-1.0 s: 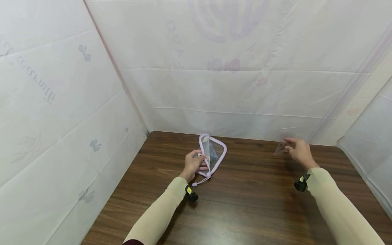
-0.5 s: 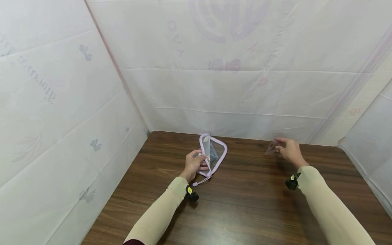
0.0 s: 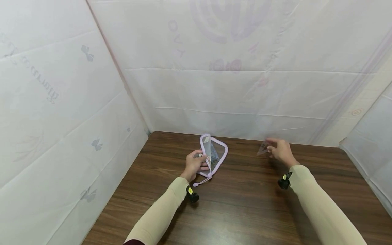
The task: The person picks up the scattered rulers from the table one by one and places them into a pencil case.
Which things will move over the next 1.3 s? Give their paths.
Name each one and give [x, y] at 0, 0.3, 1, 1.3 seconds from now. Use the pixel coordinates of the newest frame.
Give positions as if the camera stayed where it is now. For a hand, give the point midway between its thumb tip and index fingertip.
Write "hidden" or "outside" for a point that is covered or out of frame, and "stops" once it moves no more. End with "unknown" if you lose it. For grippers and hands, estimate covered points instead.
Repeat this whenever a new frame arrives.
small clear triangle ruler: [263, 148] [259, 148] [247, 148] hidden
right hand: [263, 144] [260, 143] [247, 143] unknown

